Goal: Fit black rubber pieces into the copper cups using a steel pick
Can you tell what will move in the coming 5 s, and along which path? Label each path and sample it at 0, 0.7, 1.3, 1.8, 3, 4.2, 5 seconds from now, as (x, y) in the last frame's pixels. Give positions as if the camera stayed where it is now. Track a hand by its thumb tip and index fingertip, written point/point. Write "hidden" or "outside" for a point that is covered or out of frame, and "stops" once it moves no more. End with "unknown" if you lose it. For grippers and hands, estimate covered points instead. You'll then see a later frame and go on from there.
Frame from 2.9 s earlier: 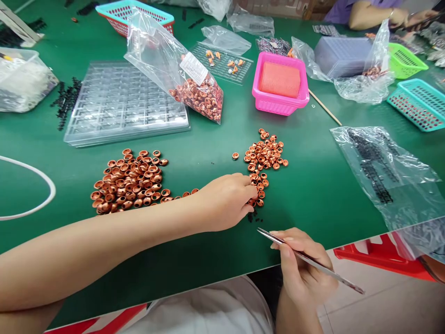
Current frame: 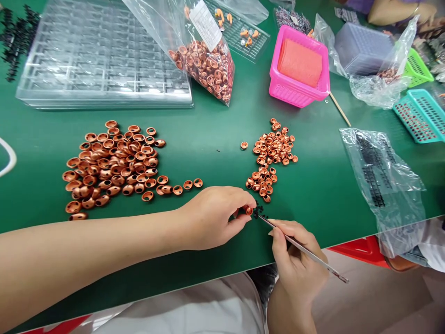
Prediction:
steel tweezer-style pick: (303, 249) (309, 259) (302, 266) (301, 267) (299, 270) (303, 268) hidden
copper cup: (248, 210) (250, 212) (253, 220) (254, 219) (254, 219) (256, 225) (258, 223)
small black rubber piece: hidden (260, 216) (255, 220) (254, 220) (254, 220) (256, 225) hidden
left hand: (247, 214)/(253, 213) (248, 216)/(255, 213) (253, 222)/(256, 220) (253, 221)/(256, 219) (255, 221)/(256, 221) (257, 226)/(258, 229) (255, 227)/(260, 227)
right hand: (275, 232)/(278, 230) (279, 236)/(285, 235) (272, 242)/(277, 240) (271, 242)/(276, 240) (271, 242)/(273, 244) (273, 245)/(279, 243) unknown

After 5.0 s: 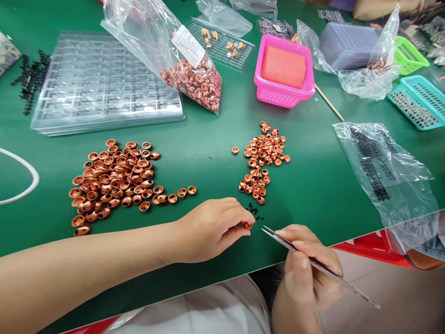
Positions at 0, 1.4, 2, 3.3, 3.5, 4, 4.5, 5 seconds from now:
steel tweezer-style pick: hidden (255, 277) (265, 266) (338, 264) (334, 257) (321, 244) (317, 243) (316, 244)
copper cup: (248, 225) (245, 245) (194, 189) (173, 203) stops
left hand: (248, 229)/(253, 228) (249, 246)/(250, 249) (185, 213)/(194, 209) (231, 217)/(237, 220) (235, 220)/(237, 227) (226, 224)/(233, 235) (234, 231)/(239, 222) (239, 228)/(243, 223)

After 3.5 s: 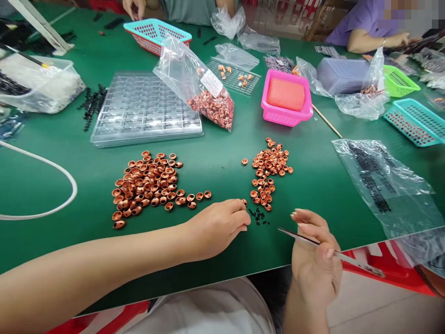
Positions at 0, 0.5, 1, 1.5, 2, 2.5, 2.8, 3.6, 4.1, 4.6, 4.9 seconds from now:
steel tweezer-style pick: (331, 252) (320, 242) (317, 241) (316, 242) (316, 242) (314, 242) (311, 247) (300, 238) (301, 244) (293, 251) (291, 251)
left hand: (244, 222)/(246, 228) (237, 225)/(242, 236) (244, 232)/(248, 225) (248, 229)/(251, 226) (248, 229)/(252, 226) (249, 225)/(253, 226) (248, 225)/(253, 227) (247, 221)/(254, 220) stops
right hand: (329, 247)/(302, 231) (320, 239)/(301, 228) (305, 232)/(302, 227) (298, 232)/(301, 228) (295, 233)/(301, 228) (295, 235)/(297, 231) (290, 238)/(291, 231) (276, 229)/(278, 224) (277, 233)/(280, 232) (269, 238)/(270, 233) (267, 239)/(267, 233)

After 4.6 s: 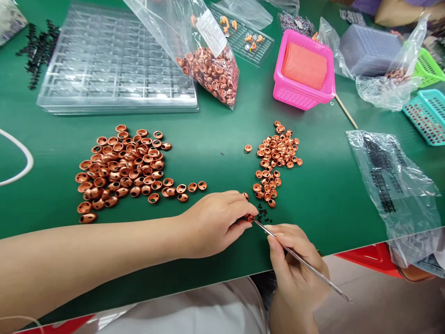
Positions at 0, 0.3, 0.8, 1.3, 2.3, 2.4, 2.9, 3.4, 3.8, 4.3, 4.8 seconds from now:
steel tweezer-style pick: (302, 261) (300, 261) (300, 261) (298, 266) (298, 265) (298, 265) (302, 266) (305, 270) (320, 261) (316, 261) (315, 263)
copper cup: (250, 218) (250, 218) (250, 218) (250, 218) (250, 218) (250, 218) (250, 224) (254, 225) (228, 215) hidden hidden
small black rubber piece: (252, 218) (252, 218) (252, 219) (252, 218) (252, 220) (252, 220) (253, 225) (256, 227) hidden hidden hidden
left hand: (250, 221)/(256, 219) (250, 221)/(256, 219) (250, 220)/(256, 219) (251, 220)/(256, 219) (251, 220)/(256, 220) (251, 220)/(256, 221) (253, 223)/(253, 227) (255, 225)/(257, 227) (226, 217)/(231, 219) (243, 199)/(249, 191) (244, 198)/(251, 196)
right hand: (272, 240)/(276, 239) (270, 240)/(273, 239) (270, 240)/(273, 238) (269, 241)/(270, 241) (270, 240)/(270, 241) (270, 240)/(270, 240) (271, 244)/(275, 244) (272, 246)/(277, 247) (287, 243)/(297, 244) (283, 243)/(293, 245) (282, 245)/(294, 246)

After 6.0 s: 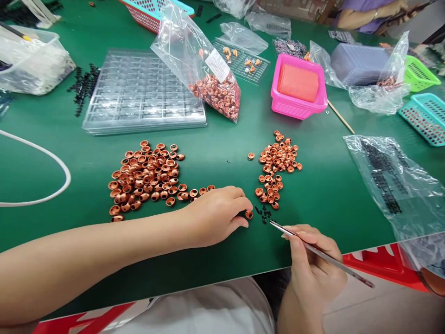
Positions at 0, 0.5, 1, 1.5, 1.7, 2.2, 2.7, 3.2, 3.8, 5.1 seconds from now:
steel tweezer-style pick: (321, 253) (321, 255) (320, 254) (319, 255) (319, 253) (313, 252) (313, 251) (310, 251) (310, 253) (311, 268)
copper cup: (249, 214) (249, 215) (250, 218) (249, 219) (251, 218) (256, 217) (256, 217) (255, 216) (255, 217) (261, 224)
left hand: (245, 220)/(250, 215) (244, 219)/(248, 216) (243, 220)/(250, 215) (246, 219)/(249, 221) (248, 221)/(251, 222) (253, 221)/(260, 220) (253, 220)/(259, 220) (253, 220)/(259, 221) (252, 219)/(257, 220) (260, 227)/(266, 227)
right hand: (294, 237)/(301, 238) (292, 237)/(300, 239) (291, 237)/(300, 238) (290, 238)/(298, 239) (291, 239)/(299, 237) (283, 239)/(288, 238) (284, 235)/(288, 235) (281, 236)/(285, 235) (280, 238)/(285, 237) (279, 244)/(283, 245)

